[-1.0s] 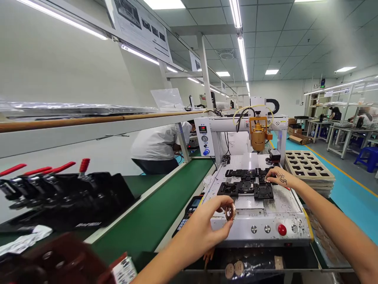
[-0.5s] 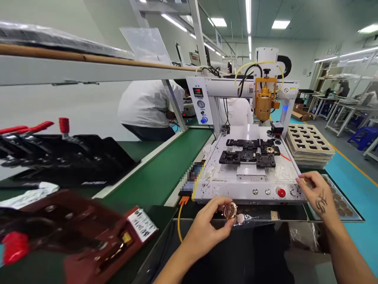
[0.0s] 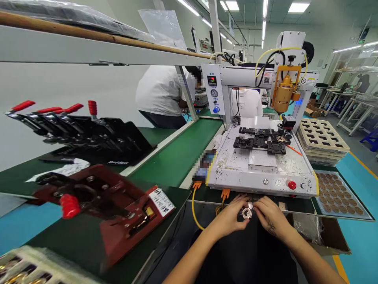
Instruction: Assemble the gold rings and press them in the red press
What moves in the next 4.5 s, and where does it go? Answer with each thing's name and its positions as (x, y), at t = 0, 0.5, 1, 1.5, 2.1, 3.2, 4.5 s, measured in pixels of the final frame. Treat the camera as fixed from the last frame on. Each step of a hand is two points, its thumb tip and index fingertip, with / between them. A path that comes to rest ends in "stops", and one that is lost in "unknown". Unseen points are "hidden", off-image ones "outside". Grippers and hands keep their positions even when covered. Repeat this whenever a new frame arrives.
gold ring: (247, 212) (245, 219) (249, 211) (243, 222) (246, 228) (248, 229) (228, 227)
round brown disc: hidden hidden (268, 213) (261, 220) (257, 227) (248, 231) (227, 228)
left hand: (245, 224)/(250, 212) (243, 228)/(249, 217) (248, 219)/(252, 211) (249, 228)/(245, 213) (240, 224)/(247, 215) (247, 232)/(250, 218) (227, 228)/(229, 229)
right hand: (257, 209)/(251, 210) (251, 218)/(245, 218) (269, 213)/(267, 210) (262, 216)/(263, 220) (258, 222)/(262, 232) (251, 227)/(255, 235) (232, 236)/(218, 225)

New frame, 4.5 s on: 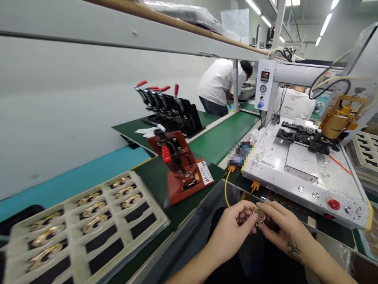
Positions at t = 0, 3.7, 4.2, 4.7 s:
gold ring: (259, 215) (191, 181) stops
gold ring: (190, 183) outside outside outside
gold ring: (131, 201) (131, 201) (130, 201) (179, 187)
left hand: (261, 216)/(262, 217) outside (134, 203)/(133, 198) (179, 189)/(178, 191)

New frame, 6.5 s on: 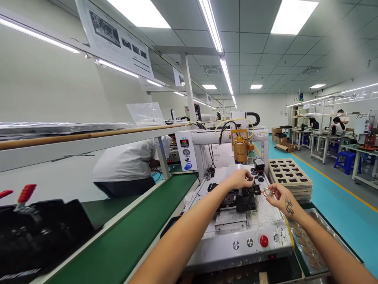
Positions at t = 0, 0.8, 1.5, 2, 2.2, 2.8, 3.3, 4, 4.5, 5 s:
gold ring: (249, 177) (208, 217) (195, 277) outside outside outside outside outside outside outside
gold ring: (269, 192) (250, 189) (242, 185) stops
left hand: (255, 180)/(254, 177) (208, 227)/(213, 217) outside/(199, 269) outside outside outside outside outside outside outside
right hand: (266, 197)/(266, 191) (250, 190)/(251, 189) (280, 228)/(286, 223) outside outside outside outside outside outside outside

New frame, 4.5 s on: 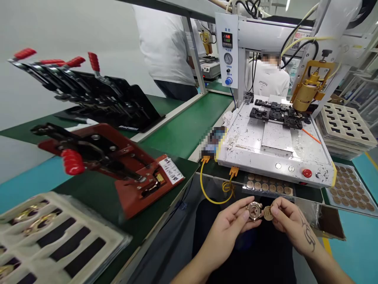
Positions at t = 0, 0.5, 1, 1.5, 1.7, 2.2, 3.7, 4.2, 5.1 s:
gold ring: (150, 187) (150, 187) (150, 187) (150, 187) (150, 187) (150, 187) (115, 196) outside hidden
gold ring: (255, 210) (255, 212) (257, 212) (254, 210) (252, 201) (229, 208) (161, 178) (137, 193) (136, 199)
round brown disc: (268, 213) (257, 214) (257, 214) (253, 205) (252, 202) (231, 207) hidden hidden hidden
red-handled press lever: (73, 161) (73, 161) (73, 161) (73, 161) (73, 161) (73, 161) (73, 161) (73, 161) (54, 163)
left hand: (251, 210)/(256, 198) (252, 213)/(258, 200) (253, 214)/(259, 201) (253, 215)/(252, 193) (249, 208)/(243, 188) (233, 208)/(234, 209) (150, 191)/(146, 191) outside outside
right hand: (270, 206)/(273, 216) (261, 209)/(264, 218) (261, 209)/(264, 218) (257, 213)/(253, 210) (254, 202)/(256, 205) (235, 215)/(223, 202) (164, 180)/(162, 174) (132, 192)/(135, 187) (32, 196)/(5, 213)

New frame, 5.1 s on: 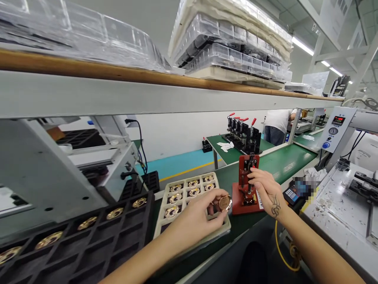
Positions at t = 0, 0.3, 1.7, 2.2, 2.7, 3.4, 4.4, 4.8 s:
gold ring: (225, 204) (245, 215) (119, 219) (135, 221) (135, 221) hidden hidden hidden
gold ring: (172, 211) (172, 211) (172, 211) (181, 205) (236, 197) outside outside outside
round brown disc: (224, 204) (245, 215) hidden hidden hidden hidden hidden hidden
left hand: (223, 212)/(229, 202) (242, 224)/(251, 210) (135, 216)/(133, 212) (187, 203)/(187, 204) (238, 198)/(236, 200) outside outside outside
right hand: (258, 183)/(248, 185) (263, 203)/(256, 199) unknown

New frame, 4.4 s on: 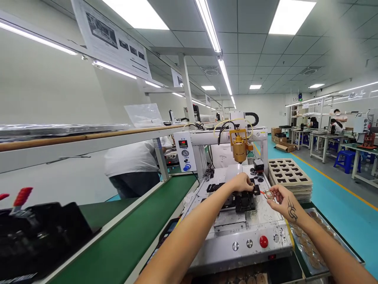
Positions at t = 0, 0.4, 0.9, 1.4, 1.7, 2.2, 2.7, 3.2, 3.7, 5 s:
gold ring: (250, 185) (230, 183) (196, 231) (198, 249) (185, 282) outside outside outside outside outside
gold ring: (269, 194) (252, 189) (250, 189) (251, 189) (249, 181) stops
left hand: (256, 183)/(254, 181) (234, 188)/(237, 184) (194, 241)/(203, 227) (192, 265)/(202, 241) outside/(197, 269) outside outside outside outside outside
right hand: (269, 201)/(268, 194) (250, 190)/(250, 187) (249, 191)/(250, 191) (250, 188)/(252, 189) (279, 222)/(283, 218) (272, 269)/(274, 280) outside/(259, 283) outside outside outside

